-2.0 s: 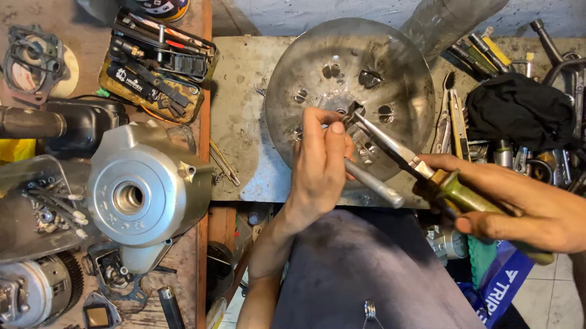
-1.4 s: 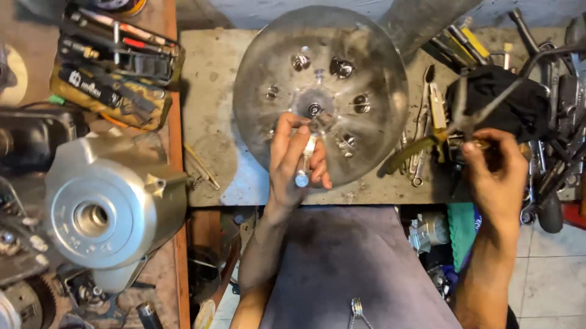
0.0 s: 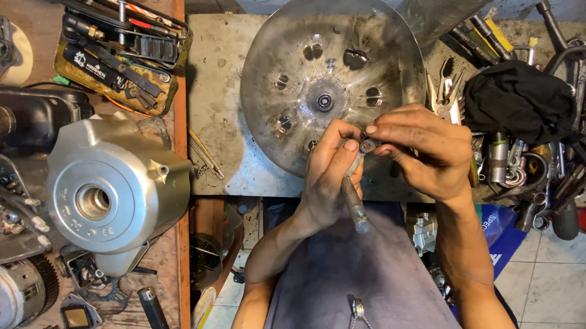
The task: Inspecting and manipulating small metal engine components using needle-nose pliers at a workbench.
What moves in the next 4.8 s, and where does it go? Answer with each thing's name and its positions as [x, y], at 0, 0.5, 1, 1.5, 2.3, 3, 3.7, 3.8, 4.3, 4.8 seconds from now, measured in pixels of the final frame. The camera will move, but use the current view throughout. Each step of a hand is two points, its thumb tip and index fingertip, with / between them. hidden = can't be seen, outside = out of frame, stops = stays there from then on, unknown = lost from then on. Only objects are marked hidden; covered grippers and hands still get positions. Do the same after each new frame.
metal shaft with lever arm and spring clip: [351, 187] [368, 213] [368, 221] [359, 205] [365, 206] [373, 206] [374, 217] [372, 217] [377, 216] [366, 193]
left hand: [352, 143]/[360, 145] [373, 176]/[378, 161] [376, 185]/[381, 172] [363, 162]/[367, 158] [362, 168]/[367, 153] [375, 179]/[383, 161] [377, 188]/[391, 168] [378, 187]/[387, 168] [370, 183]/[377, 164] [366, 149]/[370, 143]
right hand: [377, 145]/[377, 126] [398, 177]/[414, 162] [405, 184]/[436, 183] [379, 165]/[386, 146] [377, 159]/[378, 146] [396, 179]/[404, 159] [411, 192]/[398, 167] [407, 191]/[393, 166] [403, 179]/[396, 155] [401, 140]/[388, 132]

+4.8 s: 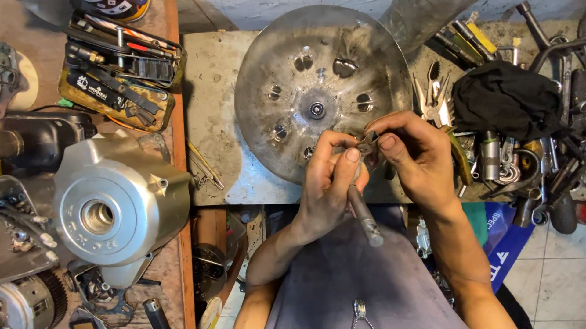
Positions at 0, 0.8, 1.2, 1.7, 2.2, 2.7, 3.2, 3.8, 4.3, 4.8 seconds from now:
needle-nose pliers with yellow-green handles: [431, 121] [431, 121] [436, 110] [433, 106] [465, 136] [378, 188] [374, 187] [377, 187] [376, 192] [375, 184]
metal shaft with lever arm and spring clip: [356, 194] [358, 198] [339, 183] [326, 173] [327, 160] [323, 163] [330, 174] [343, 190] [356, 197] [350, 182]
left hand: [353, 152]/[357, 145] [352, 176]/[345, 160] [329, 155]/[323, 139] [324, 131]/[330, 124] [326, 125]/[332, 119] [325, 123]/[332, 120] [322, 130]/[327, 125] [338, 148]/[338, 141] [349, 155]/[348, 147] [338, 143]/[336, 143]
right hand: [384, 141]/[374, 134] [426, 156]/[448, 146] [408, 150]/[439, 142] [412, 144]/[432, 124] [450, 171]/[442, 149] [366, 216]/[365, 198] [365, 216]/[363, 196] [371, 211]/[374, 196] [385, 212]/[370, 177] [364, 211]/[371, 198]

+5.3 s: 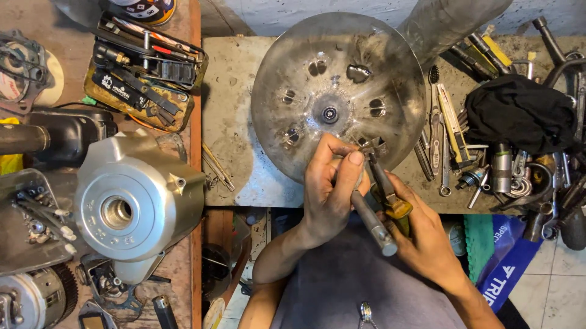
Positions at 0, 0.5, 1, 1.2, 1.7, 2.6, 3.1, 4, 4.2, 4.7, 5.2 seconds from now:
needle-nose pliers with yellow-green handles: [391, 198] [400, 209] [395, 207] [395, 204] [409, 209] [401, 218] [411, 236] [397, 235] [400, 242] [392, 242] [387, 239]
metal shaft with lever arm and spring clip: [359, 198] [370, 234] [364, 219] [369, 219] [369, 218] [395, 184] [391, 153] [378, 161] [381, 172] [378, 164] [381, 164]
left hand: [355, 156]/[354, 157] [364, 183]/[375, 174] [359, 169]/[366, 164] [358, 173]/[365, 164] [356, 169]/[366, 164] [361, 180]/[384, 163] [344, 172]/[360, 157] [346, 171]/[364, 161] [349, 174]/[370, 169] [338, 182]/[369, 157] [346, 171]/[372, 157]
right hand: [381, 221]/[389, 173] [387, 220]/[395, 181] [391, 221]/[383, 193] [393, 222]/[392, 186] [413, 230]/[397, 193] [405, 247]/[385, 233] [418, 265]/[393, 239] [419, 268]/[373, 246] [430, 282]/[371, 263] [419, 291]/[372, 274] [398, 279]/[377, 276]

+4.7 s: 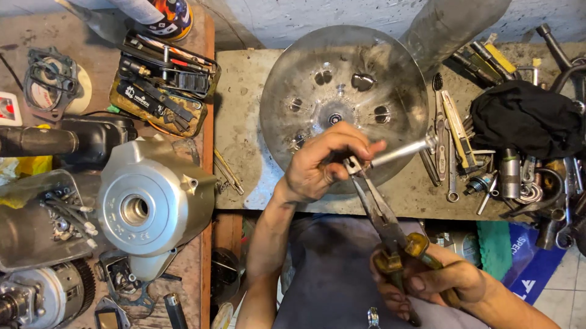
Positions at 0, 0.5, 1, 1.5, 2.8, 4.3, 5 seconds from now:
needle-nose pliers with yellow-green handles: [395, 239] [390, 237] [393, 237] [505, 182] [447, 181] [421, 178] [414, 180]
metal shaft with lever arm and spring clip: [377, 161] [380, 160] [364, 160] [386, 170] [355, 179] [359, 218] [364, 205]
left hand: [338, 178]/[369, 155] [345, 167]/[372, 154] [307, 141]/[337, 142] [331, 132]/[355, 133] [341, 142]/[356, 125] [358, 180]/[361, 162] [360, 164]/[363, 149]
right hand: [421, 287]/[376, 272] [401, 276]/[381, 274] [396, 276]/[366, 265] [425, 167]/[466, 156] [404, 200]/[409, 182] [435, 195]/[434, 146] [420, 203]/[413, 165]

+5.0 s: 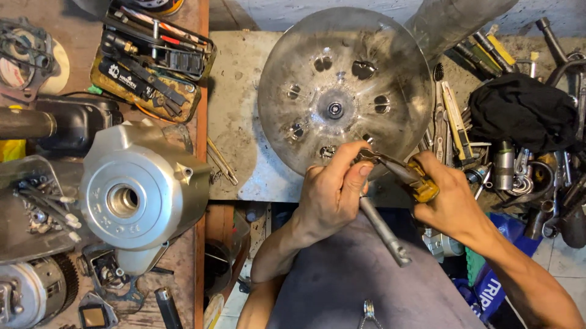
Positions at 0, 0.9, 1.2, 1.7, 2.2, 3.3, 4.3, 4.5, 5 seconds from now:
needle-nose pliers with yellow-green handles: [414, 179] [415, 173] [415, 173] [413, 174] [424, 171] [491, 158] [458, 136] [471, 136] [471, 136]
metal shaft with lever arm and spring clip: [368, 207] [359, 200] [357, 201] [361, 206] [362, 211] [340, 176] [348, 170] [363, 172] [366, 158]
left hand: [366, 163]/[368, 148] [352, 154]/[358, 140] [347, 154]/[356, 141] [347, 159]/[356, 141] [349, 172]/[357, 148] [333, 137]/[355, 134] [382, 180]/[359, 146] [390, 182]/[371, 143] [366, 166]/[367, 151]
right hand: [418, 202]/[413, 164] [428, 198]/[420, 147] [428, 196]/[420, 145] [426, 197]/[421, 143] [428, 196]/[438, 138] [465, 170]/[493, 141] [454, 144]/[474, 137] [394, 184]/[409, 147] [399, 163]/[403, 147]

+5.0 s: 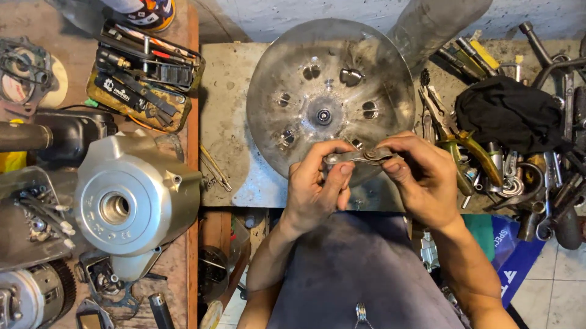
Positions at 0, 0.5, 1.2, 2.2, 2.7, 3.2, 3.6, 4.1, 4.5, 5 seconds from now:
metal shaft with lever arm and spring clip: [350, 157] [347, 161] [344, 188] [357, 170] [357, 173] [333, 167] [331, 169] [333, 164] [343, 157] [337, 188]
left hand: [350, 165]/[351, 151] [339, 162]/[353, 146] [341, 160]/[358, 145] [353, 183]/[350, 155] [363, 182]/[348, 164] [365, 170]/[365, 172] [368, 174]/[369, 173] [368, 175]/[368, 178] [353, 180]/[333, 171] [356, 216]/[363, 190]
right hand: [382, 162]/[385, 146] [364, 168]/[377, 143] [366, 159]/[377, 138] [386, 175]/[407, 156] [379, 176]/[404, 160] [380, 160]/[401, 150] [398, 154]/[403, 151] [388, 163]/[386, 147] [379, 187]/[380, 174] [397, 184]/[390, 169]

